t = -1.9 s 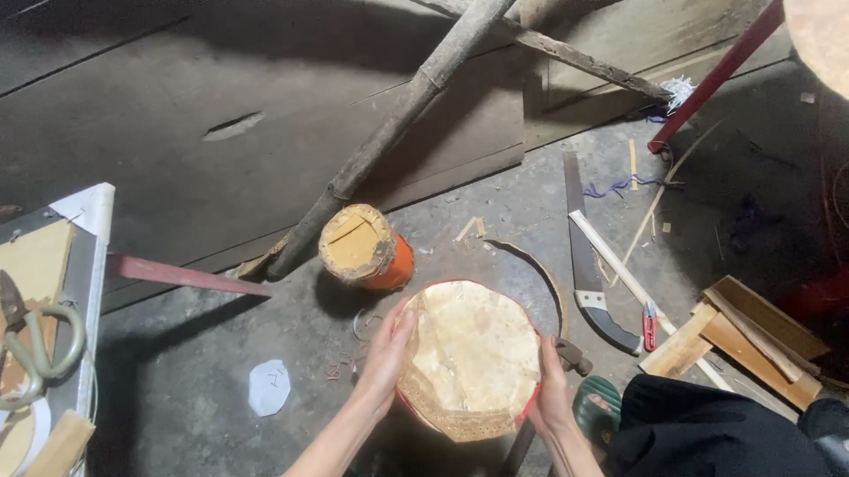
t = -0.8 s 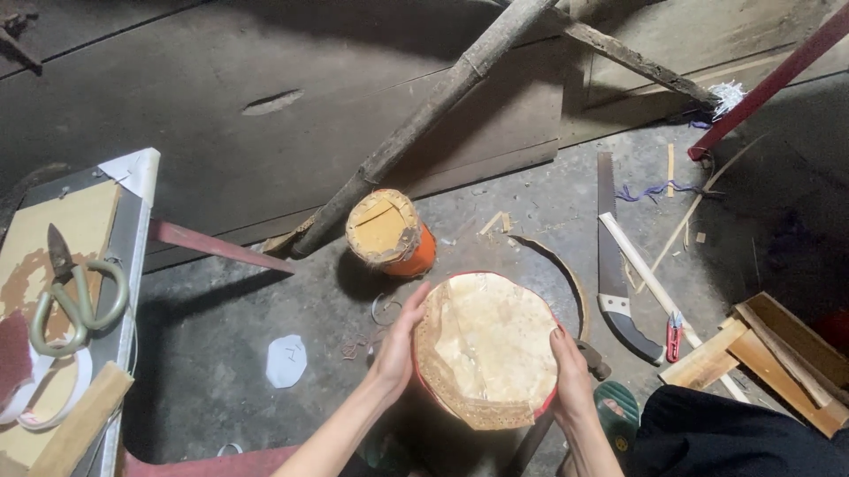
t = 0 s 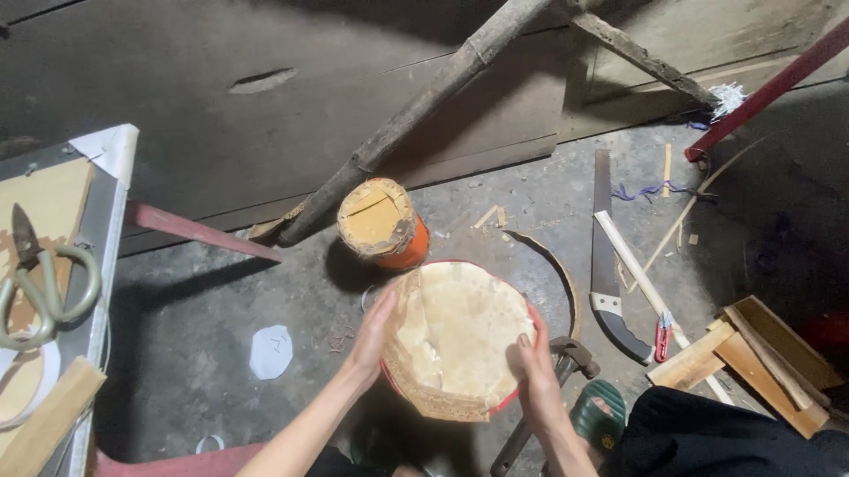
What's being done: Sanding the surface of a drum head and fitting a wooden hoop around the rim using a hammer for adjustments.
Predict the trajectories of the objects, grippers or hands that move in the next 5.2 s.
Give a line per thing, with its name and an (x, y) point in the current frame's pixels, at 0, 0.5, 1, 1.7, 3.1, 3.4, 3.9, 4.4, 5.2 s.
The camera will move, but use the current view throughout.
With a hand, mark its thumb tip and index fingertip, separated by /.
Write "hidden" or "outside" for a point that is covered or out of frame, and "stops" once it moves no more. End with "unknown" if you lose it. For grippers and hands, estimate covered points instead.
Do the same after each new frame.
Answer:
large red drum with pale hide head: (456, 341) (442, 332) (446, 330) (440, 331) (455, 336) stops
claw hammer with black handle: (537, 403) (537, 403) (537, 399) (599, 358) (591, 365) stops
curved tan hoop strip: (565, 276) (565, 276) (565, 276) (565, 276) (613, 160) (600, 216) (600, 216) (587, 213) (515, 293)
left hand: (397, 296)/(409, 276) (377, 289)/(393, 280) (385, 305)/(386, 288) (397, 305)/(385, 277) (376, 298)/(371, 273) (307, 266)/(366, 263) (400, 307)/(414, 273) (402, 314)/(411, 293) (405, 277)/(411, 258)
right hand: (519, 338)/(525, 304) (552, 321)/(537, 302) (530, 395)/(549, 390) (593, 360)/(606, 358) (643, 198)/(616, 165) (628, 238)/(597, 212) (609, 226)/(591, 221) (611, 213)/(603, 210) (446, 278)/(454, 277)

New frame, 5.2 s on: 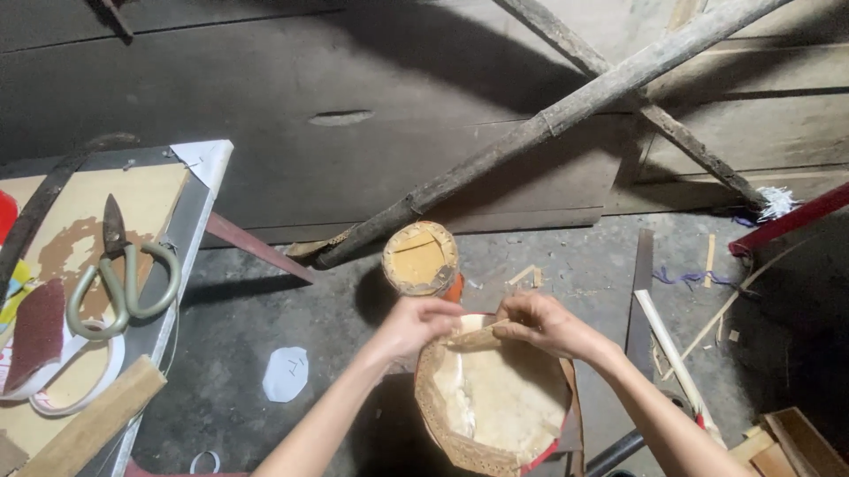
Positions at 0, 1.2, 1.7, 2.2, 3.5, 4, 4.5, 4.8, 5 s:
curved tan hoop strip: (568, 364) (579, 369) (591, 373) (588, 371) (595, 354) (592, 373) (593, 351) stops
left hand: (454, 327)/(462, 308) (446, 329)/(451, 319) (451, 323)/(460, 314) (445, 321)/(456, 315) (452, 325)/(462, 316) (449, 324)/(461, 316) (434, 323)/(455, 313) (448, 322)/(452, 314) (447, 325)/(452, 315)
right hand: (495, 335)/(502, 334) (490, 316)/(487, 323) (497, 321)/(492, 328) (494, 327)/(487, 336) (492, 324)/(489, 316) (485, 324)/(477, 317) stops

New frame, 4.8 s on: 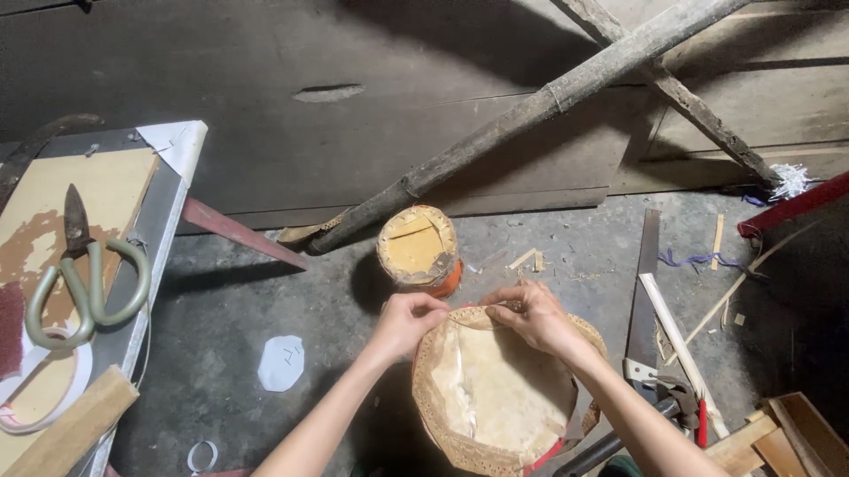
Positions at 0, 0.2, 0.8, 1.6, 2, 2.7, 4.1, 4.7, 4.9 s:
left hand: (446, 314)/(449, 305) (445, 317)/(450, 307) (439, 328)/(450, 310) (455, 318)/(451, 317) (449, 316)/(450, 310) (427, 323)/(446, 305) (443, 314)/(442, 309) stops
right hand: (489, 310)/(480, 307) (488, 313)/(479, 308) (489, 308)/(479, 307) (465, 332)/(460, 301) (466, 327)/(461, 299) (470, 328)/(463, 314) (465, 327)/(460, 309) (470, 326)/(463, 308) (472, 325)/(463, 310)

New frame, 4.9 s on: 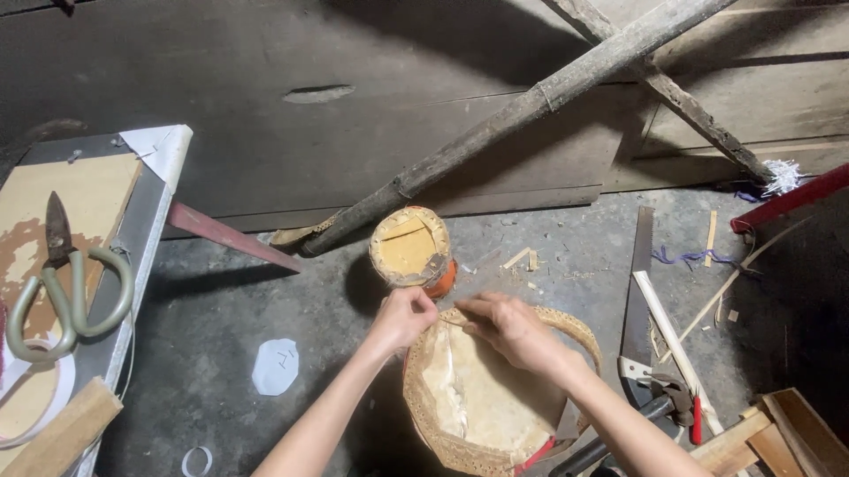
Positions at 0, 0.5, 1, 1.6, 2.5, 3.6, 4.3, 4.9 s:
curved tan hoop strip: (585, 335) (585, 334) (590, 337) (603, 365) (605, 367) (595, 346) (590, 377) (592, 382)
left hand: (436, 316)/(436, 313) (439, 317)/(443, 310) (454, 320)/(452, 311) (452, 321)/(451, 310) (452, 321)/(452, 312) (450, 315)/(451, 309) (454, 316)/(452, 308) (444, 309)/(442, 301)
right hand: (463, 329)/(454, 313) (463, 330)/(454, 312) (470, 322)/(459, 302) (505, 316)/(505, 313) (496, 321)/(493, 310) (493, 316)/(485, 317) (473, 332)/(479, 314) (476, 329)/(478, 310)

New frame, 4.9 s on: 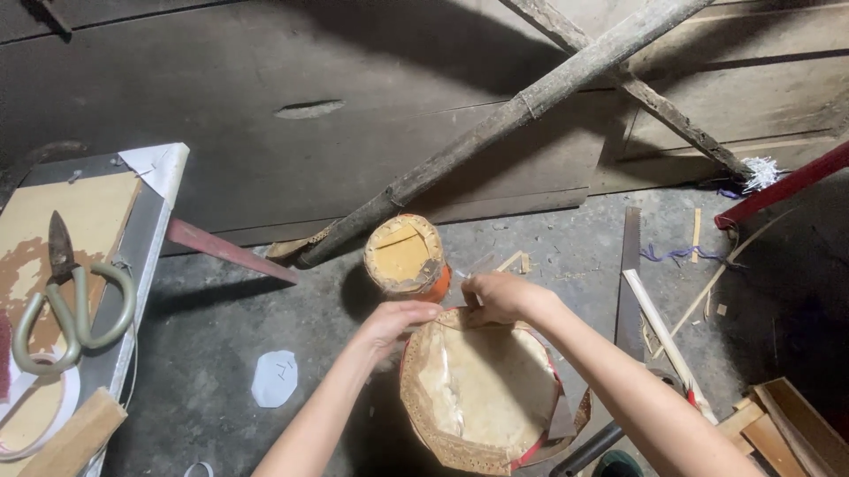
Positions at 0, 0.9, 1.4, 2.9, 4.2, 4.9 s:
curved tan hoop strip: (584, 378) (586, 380) (586, 346) (609, 377) stops
left hand: (438, 312)/(436, 304) (418, 326)/(421, 310) (433, 333)/(435, 308) (441, 321)/(448, 308) (450, 307)/(448, 302) (450, 315)/(447, 306)
right hand: (469, 331)/(471, 312) (469, 328)/(470, 313) (470, 325)/(469, 312) (487, 316)/(476, 310) stops

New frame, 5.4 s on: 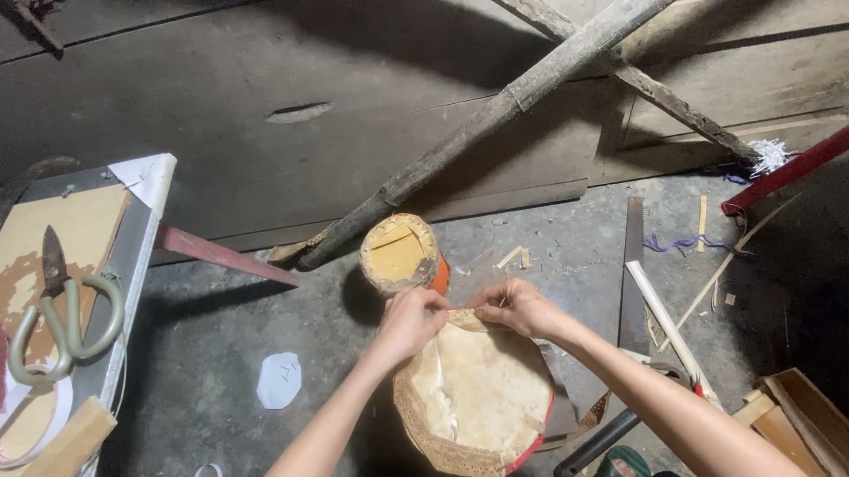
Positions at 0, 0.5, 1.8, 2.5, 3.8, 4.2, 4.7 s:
curved tan hoop strip: (605, 370) (607, 370) (598, 349) (603, 355) (601, 362) (611, 362) (606, 375)
right hand: (476, 318)/(468, 315) (473, 316)/(465, 312) (475, 318)/(465, 313) (476, 317)/(466, 313) (495, 322)/(490, 317) (504, 330)/(510, 325) (506, 333)/(502, 318)

